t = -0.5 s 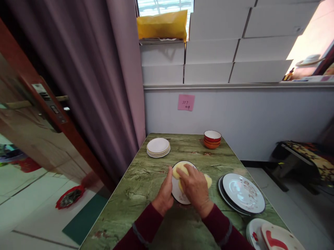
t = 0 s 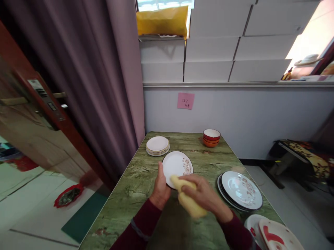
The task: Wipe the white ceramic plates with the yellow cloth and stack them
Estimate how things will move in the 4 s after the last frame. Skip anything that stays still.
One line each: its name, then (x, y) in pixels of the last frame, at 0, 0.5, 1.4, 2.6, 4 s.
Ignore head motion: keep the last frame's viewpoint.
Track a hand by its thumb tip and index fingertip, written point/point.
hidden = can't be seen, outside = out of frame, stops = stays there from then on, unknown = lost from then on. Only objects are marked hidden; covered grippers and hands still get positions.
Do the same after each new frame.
white floral plate with dark rim: (177, 169) (178, 186) (183, 170) (176, 167) (176, 163)
yellow cloth: (189, 198) (197, 178) (194, 186) (193, 170) (187, 181)
left hand: (161, 162)/(175, 160) (176, 169)/(180, 171) (175, 168)/(180, 163) (163, 160)/(172, 158) (166, 156)/(171, 155)
right hand: (186, 186)/(181, 179) (191, 175)/(189, 163) (194, 172)/(192, 170) (191, 169)/(187, 162) (187, 167)/(185, 167)

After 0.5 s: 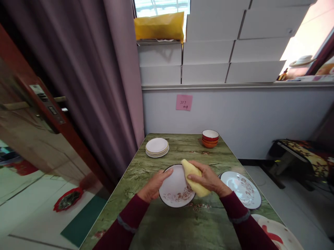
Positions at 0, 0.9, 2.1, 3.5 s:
white floral plate with dark rim: (177, 186) (182, 170) (175, 168) (175, 163)
yellow cloth: (195, 178) (193, 186) (191, 170) (186, 181)
left hand: (174, 170)/(179, 172) (174, 168)/(178, 163) (162, 161)/(171, 158) (164, 156)/(170, 156)
right hand: (190, 175)/(187, 163) (192, 172)/(191, 170) (189, 169)/(186, 163) (185, 167)/(184, 167)

